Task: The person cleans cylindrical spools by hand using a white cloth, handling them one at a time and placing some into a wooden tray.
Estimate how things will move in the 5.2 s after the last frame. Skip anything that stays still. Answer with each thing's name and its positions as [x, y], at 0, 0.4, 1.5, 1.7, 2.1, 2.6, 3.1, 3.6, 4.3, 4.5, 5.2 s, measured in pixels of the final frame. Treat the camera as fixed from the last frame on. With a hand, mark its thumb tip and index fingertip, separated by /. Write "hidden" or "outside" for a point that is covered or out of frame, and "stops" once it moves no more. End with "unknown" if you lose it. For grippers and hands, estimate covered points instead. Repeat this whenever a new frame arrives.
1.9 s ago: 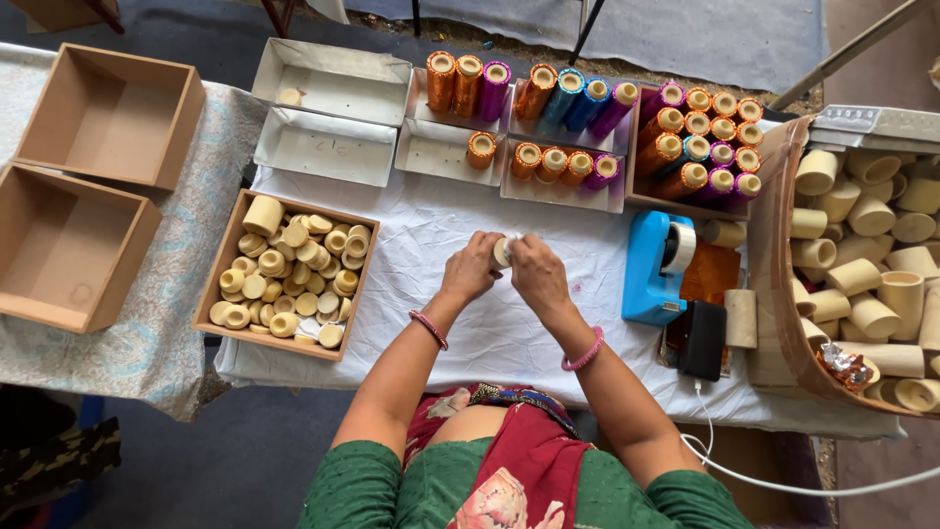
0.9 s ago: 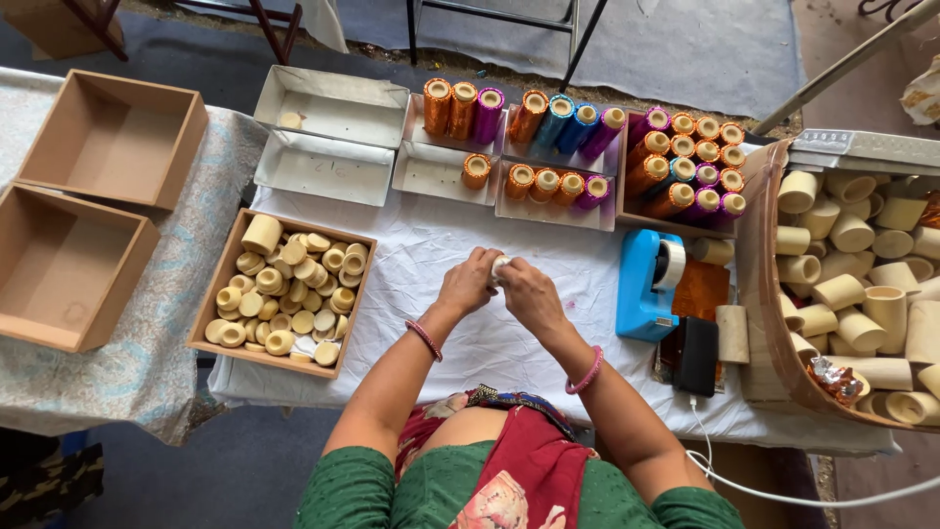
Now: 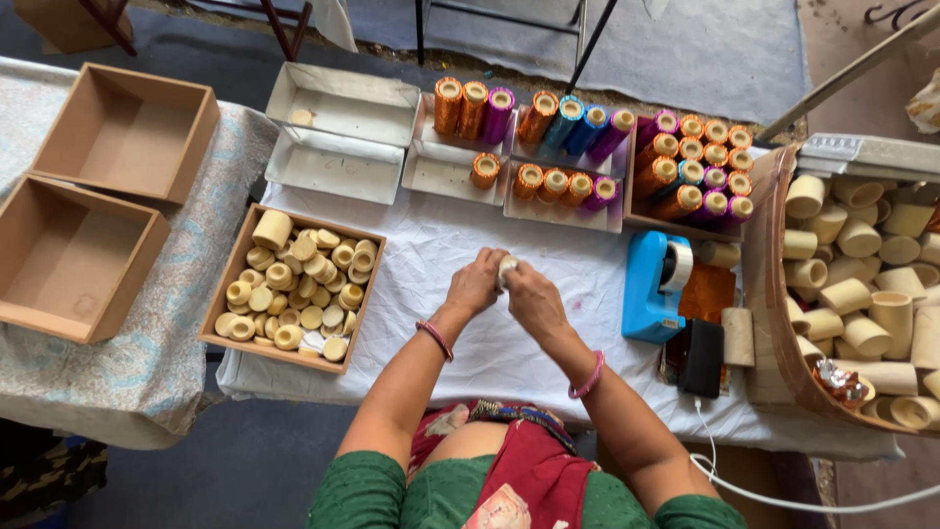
cream cylindrical spool: [504, 272] [507, 269] [504, 272] [506, 273] [508, 271] [504, 274] [497, 275] [488, 286] stops
small white cloth: [508, 264] [514, 259] [508, 264] [510, 264] [515, 261] [510, 269] [505, 264] [509, 258] [494, 284] [519, 249] [529, 245]
left hand: [502, 290]/[507, 257] [501, 291]/[507, 257] [502, 292]/[508, 259] [503, 294]/[507, 258] [501, 295]/[505, 258] [502, 294]/[508, 261] [487, 243]/[500, 250] [478, 255]/[500, 263] [472, 254]/[499, 260] [481, 260]/[500, 264] [478, 260]/[501, 268]
right hand: [518, 282]/[513, 278] [521, 275]/[514, 270] [518, 278]/[512, 275] [515, 275]/[508, 270] [518, 276]/[508, 268] [515, 285]/[506, 277] [508, 290]/[497, 276] [512, 281]/[503, 263] [503, 295]/[490, 283] [504, 283]/[496, 271] [514, 278]/[508, 268]

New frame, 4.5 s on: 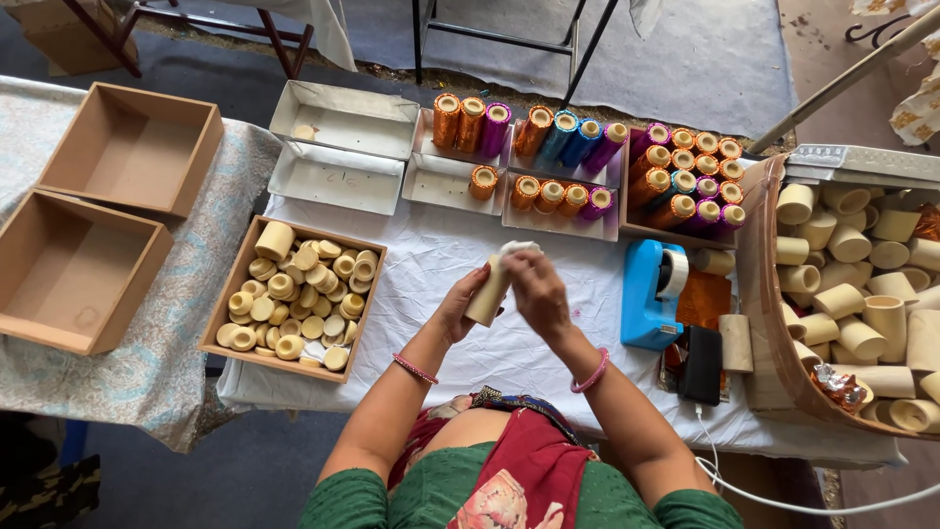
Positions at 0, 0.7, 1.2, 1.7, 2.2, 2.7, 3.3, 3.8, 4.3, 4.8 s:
small white cloth: [519, 253] [529, 250] [495, 298] [525, 253] [495, 303] [517, 259] [483, 298] [513, 249] [490, 297] [507, 263]
right hand: [505, 287]/[497, 275] [515, 282]/[508, 272] [498, 319]/[484, 312] [517, 287]/[511, 276] [499, 316]/[490, 309] [508, 296]/[496, 289] [484, 320]/[471, 313] [503, 282]/[495, 274] [498, 306]/[487, 299] [499, 299]/[487, 291]

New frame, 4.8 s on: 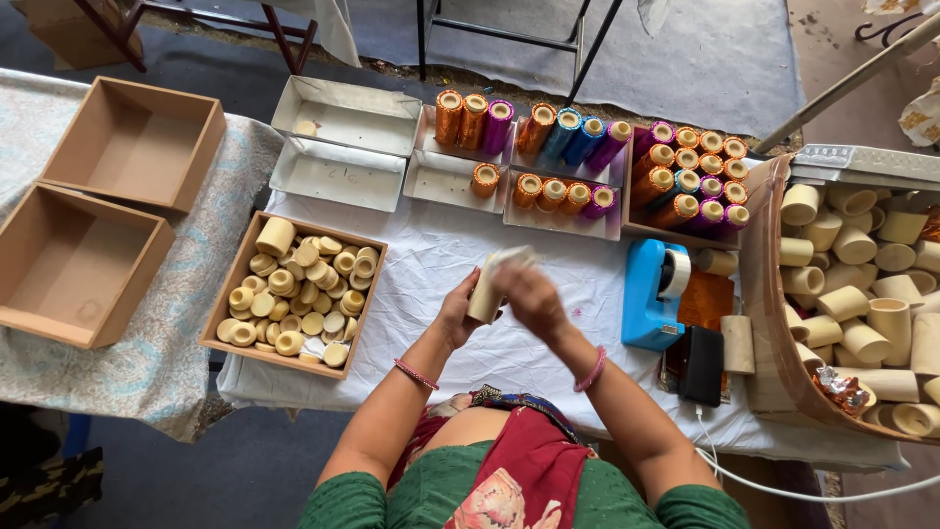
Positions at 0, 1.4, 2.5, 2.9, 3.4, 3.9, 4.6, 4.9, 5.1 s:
small white cloth: [510, 260] [511, 270] [511, 271] [527, 259] [492, 287] [511, 270] [506, 282] [496, 281] [490, 285]
left hand: [475, 267]/[499, 278] [480, 276]/[494, 289] [480, 277]/[491, 289] [488, 279]/[495, 288] [475, 276]/[487, 290] stops
right hand: [501, 296]/[489, 287] [509, 298]/[497, 286] [506, 295]/[494, 283] [523, 275]/[518, 262] [494, 306]/[482, 291] [499, 294]/[485, 282] [498, 302]/[492, 285] [494, 296]/[483, 284] [490, 300]/[476, 290]

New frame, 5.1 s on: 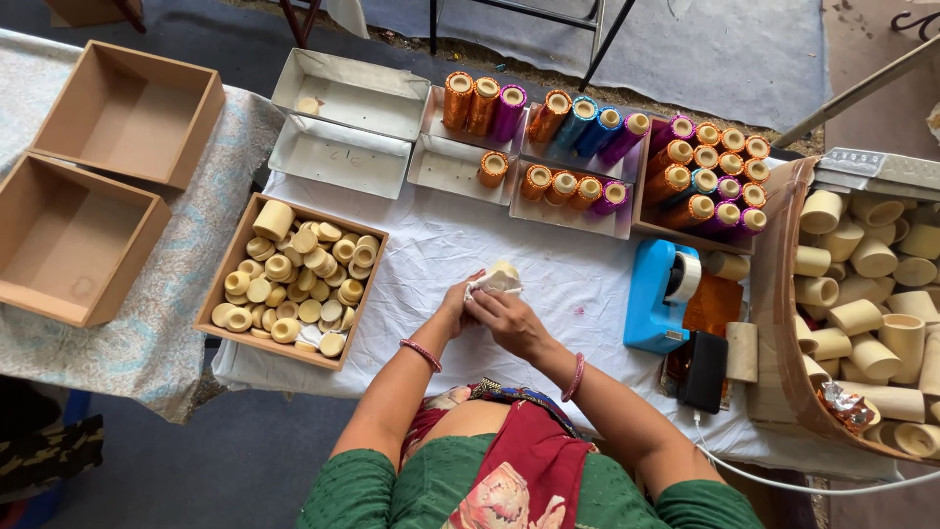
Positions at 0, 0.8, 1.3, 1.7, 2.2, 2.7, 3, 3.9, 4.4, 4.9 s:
small white cloth: [493, 282] [506, 283] [475, 304] [477, 297] [506, 264] [504, 270] [518, 266] [522, 242] [500, 283] [514, 262]
left hand: [482, 270]/[491, 288] [486, 268]/[502, 279] [477, 273]/[492, 282] [472, 274]/[488, 282] [476, 272]/[490, 282] [484, 272]/[495, 273] [483, 267]/[503, 270] stops
right hand: [493, 298]/[479, 287] [518, 266]/[511, 256] [498, 298]/[486, 284] [495, 300]/[481, 274] [501, 289]/[492, 268] [513, 286]/[500, 272] [510, 289]/[493, 272] [498, 292]/[502, 260] [490, 322]/[491, 290] [501, 298]/[500, 281]

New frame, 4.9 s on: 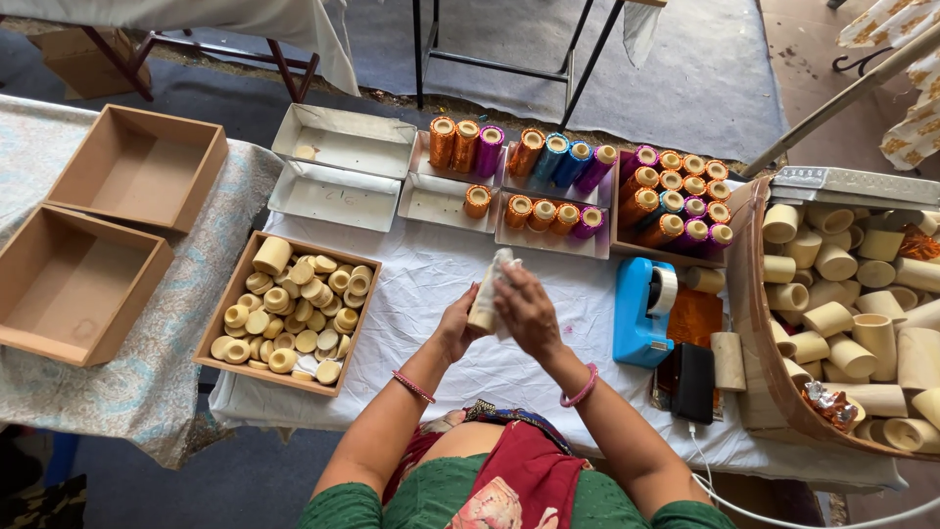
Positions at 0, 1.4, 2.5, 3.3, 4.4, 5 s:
small white cloth: [501, 279] [495, 311] [480, 319] [489, 306] [482, 314] [482, 312]
left hand: [472, 283]/[495, 287] [488, 305]/[484, 281] [486, 309]/[482, 287] stops

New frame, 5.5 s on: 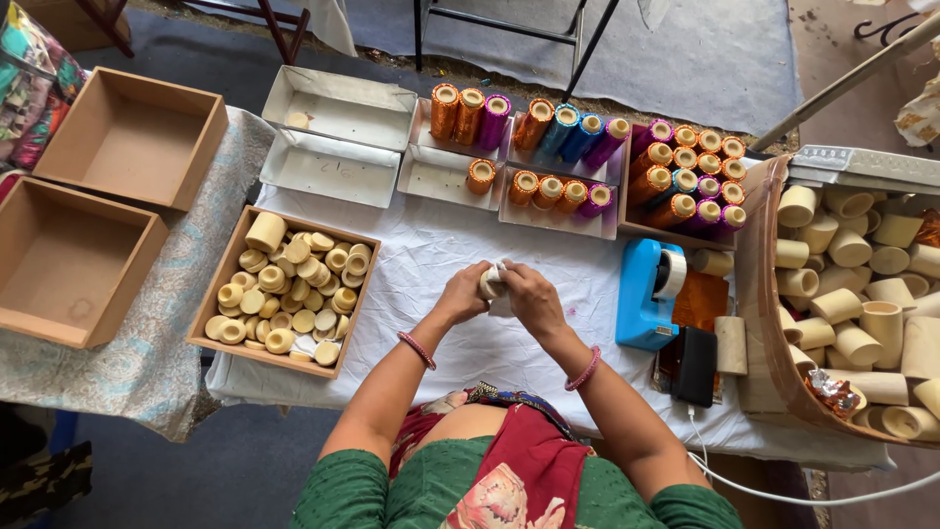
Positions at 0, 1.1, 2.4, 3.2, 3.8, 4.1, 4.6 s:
cream cylindrical spool: [489, 284] [484, 284] [484, 266] [502, 262] [498, 263] [501, 267] [490, 267]
small white cloth: [499, 291] [490, 291] [501, 280] [524, 299] [517, 306] [525, 299] [527, 290]
left hand: [488, 302]/[493, 272] [488, 304]/[493, 272] [487, 254]/[488, 260] [500, 256]/[483, 238] [492, 256]/[477, 234] [497, 259]/[480, 243] [486, 254]/[473, 251]
right hand: [505, 290]/[497, 279] [502, 290]/[493, 277] [512, 294]/[510, 275] [525, 279]/[518, 267] [522, 280]/[515, 270] [530, 276]/[525, 270] [525, 292]/[527, 281]

